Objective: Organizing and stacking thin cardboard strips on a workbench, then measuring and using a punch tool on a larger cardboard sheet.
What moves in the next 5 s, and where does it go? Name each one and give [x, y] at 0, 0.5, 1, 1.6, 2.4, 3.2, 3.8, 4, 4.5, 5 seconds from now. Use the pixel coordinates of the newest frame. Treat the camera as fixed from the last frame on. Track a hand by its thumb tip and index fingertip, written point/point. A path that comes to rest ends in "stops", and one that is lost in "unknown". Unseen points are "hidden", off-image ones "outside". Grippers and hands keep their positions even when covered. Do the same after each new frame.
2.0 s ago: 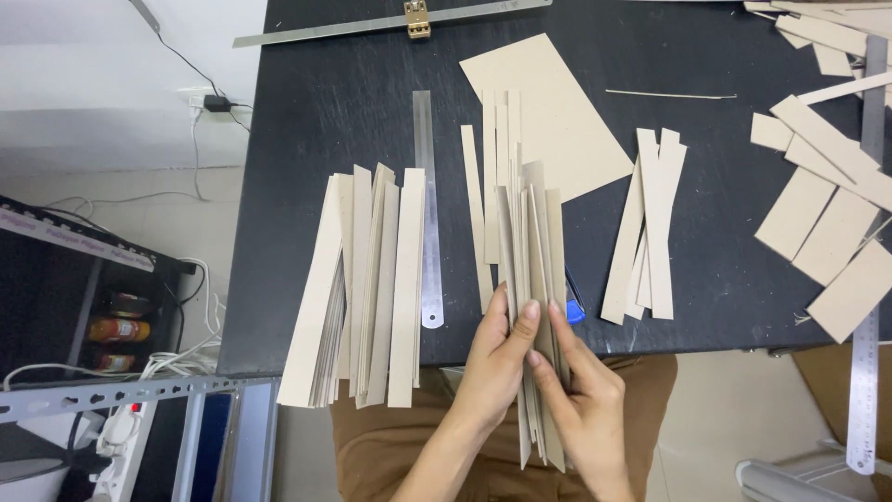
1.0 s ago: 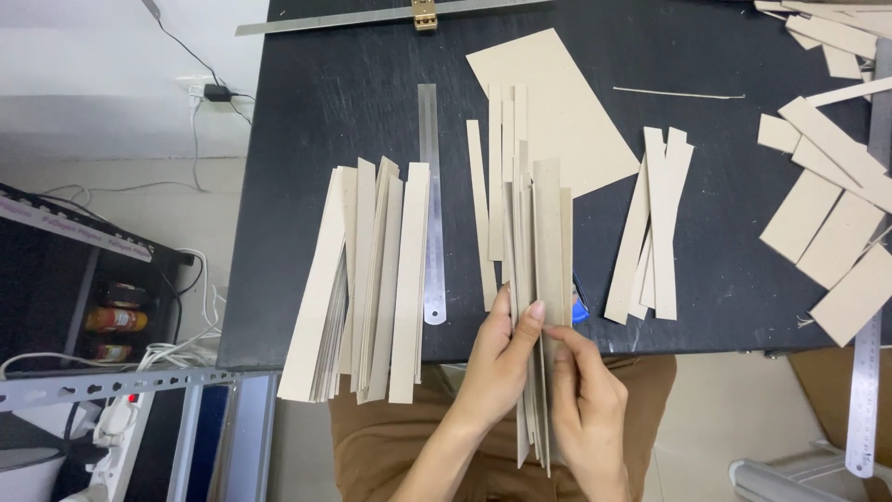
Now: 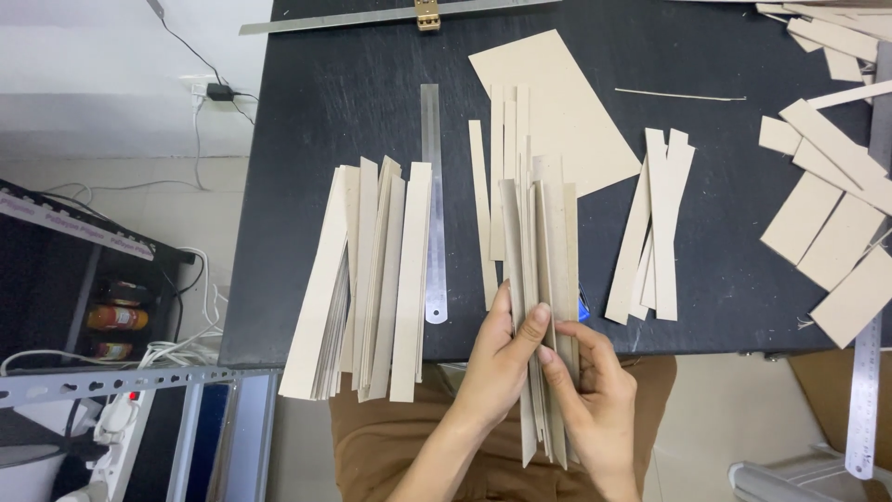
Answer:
bundle of cardboard strips: [541, 296] [542, 295] [542, 296] [540, 297] [544, 298] [785, 357] [714, 277] [630, 263] [538, 280] [560, 245]
few loose cardboard strips: [661, 226] [661, 226] [661, 226] [661, 226] [661, 226] [665, 207] [625, 257] [560, 269] [521, 287] hidden
left hand: [543, 304]/[510, 274] [544, 301]/[544, 270] [542, 303]/[519, 270] [538, 301]/[532, 268] [540, 298]/[547, 268] [664, 215]/[648, 192] [633, 245]/[635, 221] [555, 245]/[587, 228] [512, 269]/[546, 261] [576, 314]/[523, 221]
right hand: [546, 355]/[557, 328] [559, 352]/[567, 325] [540, 360]/[549, 330] [543, 358]/[548, 331] [551, 359]/[561, 330] [758, 378]/[815, 361] [689, 310]/[713, 268] [606, 306]/[630, 253] [548, 318]/[554, 264] [528, 329]/[564, 270]

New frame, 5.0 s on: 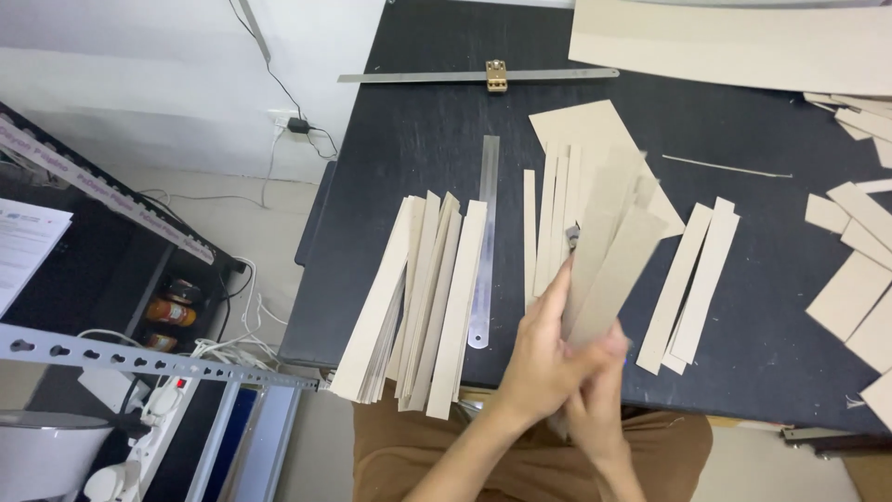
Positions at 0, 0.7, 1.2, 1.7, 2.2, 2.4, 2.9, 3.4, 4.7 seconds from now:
bundle of cardboard strips: [602, 279] [596, 264] [584, 281] [626, 286] [490, 291] [454, 296] [459, 295] [549, 305] [547, 257]
fanned pile of cardboard strips: [428, 301] [428, 301] [428, 301] [428, 301] [428, 301] [428, 301] [428, 301] [428, 301] [498, 249]
left hand: [616, 336]/[571, 253] [608, 313]/[587, 273] [596, 333]/[591, 255] [581, 359]/[562, 335] [520, 397]/[473, 361] [461, 430]/[436, 454] [454, 392]/[456, 393] [519, 408]/[501, 397] [487, 314]/[509, 323]
right hand: [564, 355]/[602, 305] [507, 359]/[528, 289] [607, 300]/[577, 271] [612, 304]/[620, 204] [479, 299]/[506, 260] [444, 287]/[475, 254] [449, 292]/[480, 277] [550, 290]/[535, 283] [523, 277]/[562, 241]

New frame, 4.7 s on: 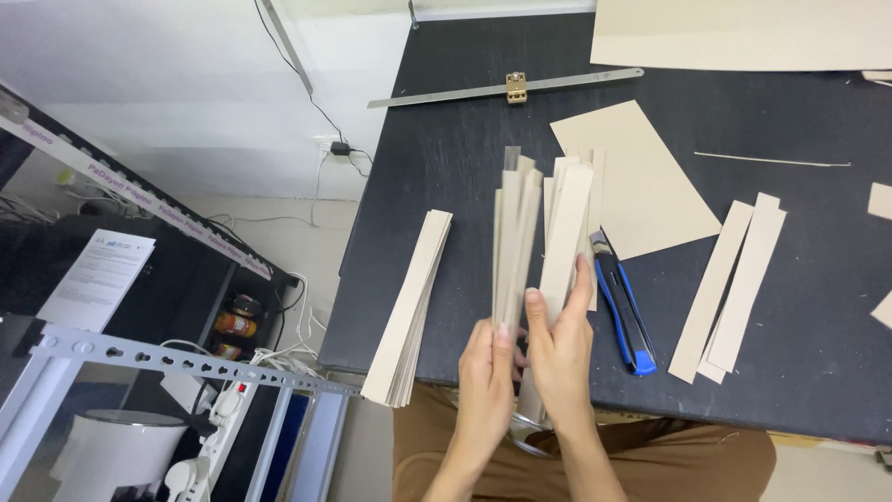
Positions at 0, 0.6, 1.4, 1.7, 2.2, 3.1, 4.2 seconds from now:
bundle of cardboard strips: [560, 272] [556, 278] [541, 307] [541, 298] [524, 290] [542, 289] [608, 293]
fanned pile of cardboard strips: [513, 265] [526, 274] [505, 298] [491, 296] [501, 289] [493, 280] hidden
left hand: [501, 328]/[526, 338] [515, 343]/[533, 353] [538, 359]/[530, 334] [518, 349]/[510, 332] [520, 350]/[511, 357] [511, 344]/[510, 319] [596, 388]/[554, 306]
right hand: [535, 293]/[578, 255] [539, 298]/[580, 264] [566, 295]/[579, 262] [559, 303]/[583, 266] [535, 308]/[563, 271] [539, 306]/[568, 272] [613, 349]/[585, 320]

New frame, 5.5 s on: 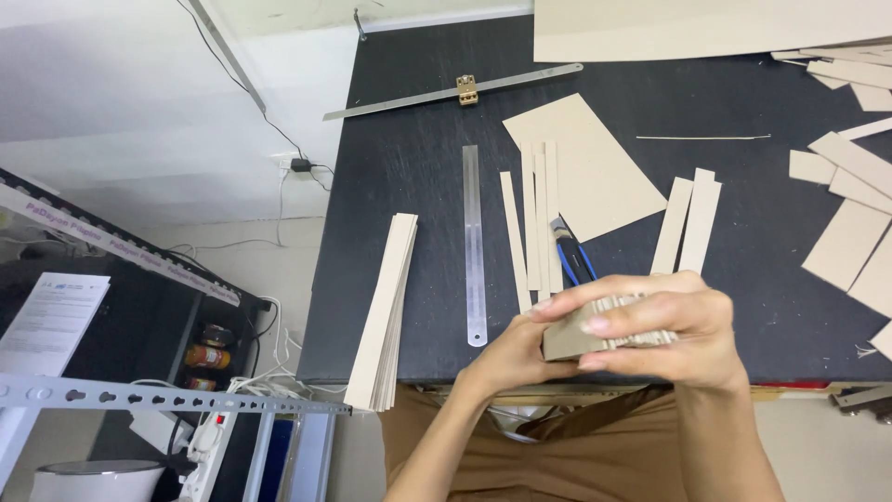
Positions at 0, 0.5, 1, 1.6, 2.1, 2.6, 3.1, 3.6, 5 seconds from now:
bundle of cardboard strips: [599, 332] [598, 310] [594, 319] [599, 323] [605, 330] [599, 330] [582, 300] [391, 281] [377, 302]
left hand: [583, 367]/[589, 337] [589, 362]/[590, 328] [590, 370]/[581, 353] [588, 369]/[591, 331] [600, 373]/[597, 297] [593, 376]/[599, 342] [580, 397]/[579, 374] [377, 377]/[364, 376] [382, 371]/[359, 345]
right hand: [585, 370]/[589, 331] [593, 336]/[606, 288] [591, 343]/[586, 300] [577, 358]/[548, 284] [573, 343]/[556, 298] [597, 347]/[589, 300] [711, 336]/[611, 161] [373, 303]/[390, 276] [352, 284]/[386, 278]

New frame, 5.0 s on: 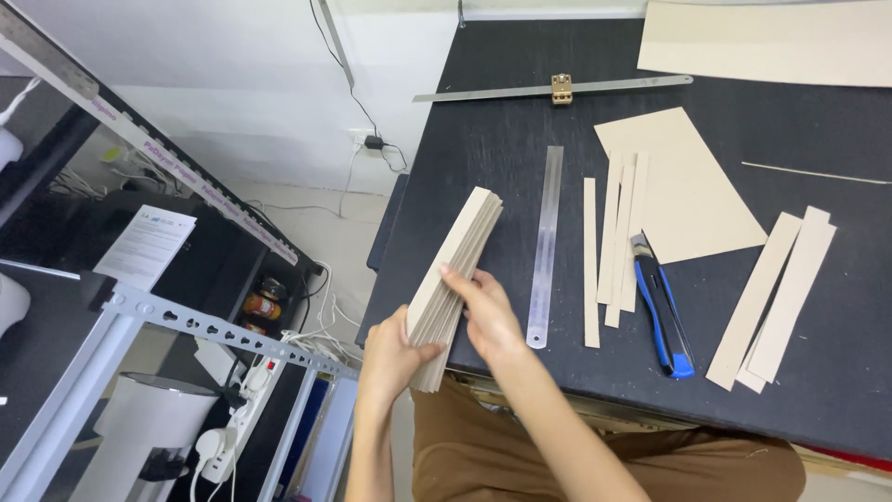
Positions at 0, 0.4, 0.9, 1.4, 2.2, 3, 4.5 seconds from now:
bundle of cardboard strips: [449, 286] [508, 245] [516, 254] [512, 243] [506, 255] [505, 275] [491, 303]
left hand: [443, 352]/[424, 324] [474, 319]/[454, 318] [520, 316]/[520, 271] [525, 309]/[518, 302] [519, 339]/[531, 274] [519, 349]/[526, 283] [530, 336]/[468, 267]
right hand: [433, 264]/[458, 264] [448, 289]/[514, 222] [481, 311]/[484, 271] [548, 265]/[474, 112] [470, 288]/[458, 229] [500, 287]/[493, 262] [459, 252]/[488, 245]

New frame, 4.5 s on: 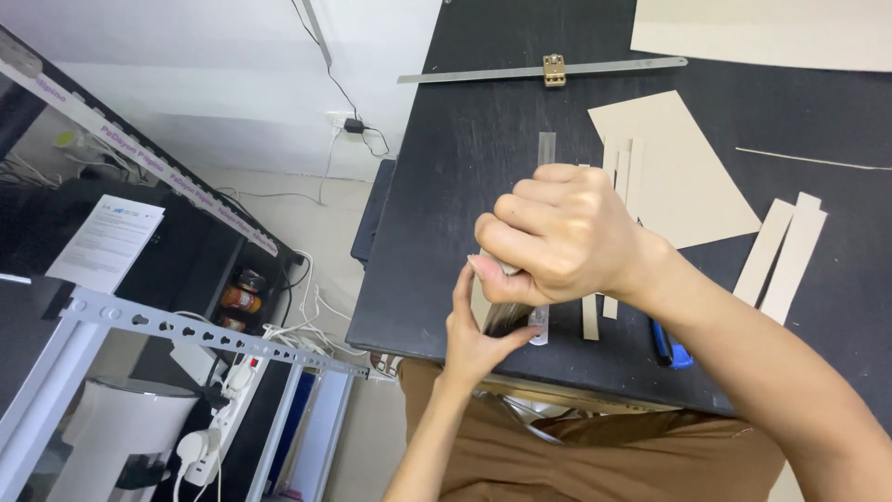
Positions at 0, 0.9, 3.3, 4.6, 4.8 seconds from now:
bundle of cardboard strips: [502, 300] [494, 283] hidden outside hidden
left hand: [538, 330]/[469, 259] [526, 304]/[459, 274] outside unknown
right hand: [478, 250]/[507, 241] [433, 195]/[507, 222] unknown

